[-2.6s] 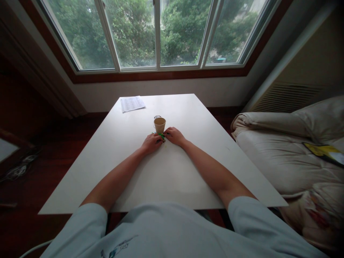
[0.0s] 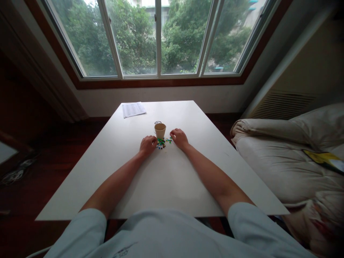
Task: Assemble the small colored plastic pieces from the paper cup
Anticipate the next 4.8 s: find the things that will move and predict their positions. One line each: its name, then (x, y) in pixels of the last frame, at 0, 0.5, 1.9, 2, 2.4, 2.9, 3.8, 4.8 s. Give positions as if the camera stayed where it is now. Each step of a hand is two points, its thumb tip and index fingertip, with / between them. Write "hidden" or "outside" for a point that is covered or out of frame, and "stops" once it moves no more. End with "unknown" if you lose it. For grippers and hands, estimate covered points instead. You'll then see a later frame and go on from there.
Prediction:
left hand: (156, 142)/(157, 143) (156, 142)/(156, 143) (166, 153)/(166, 151) stops

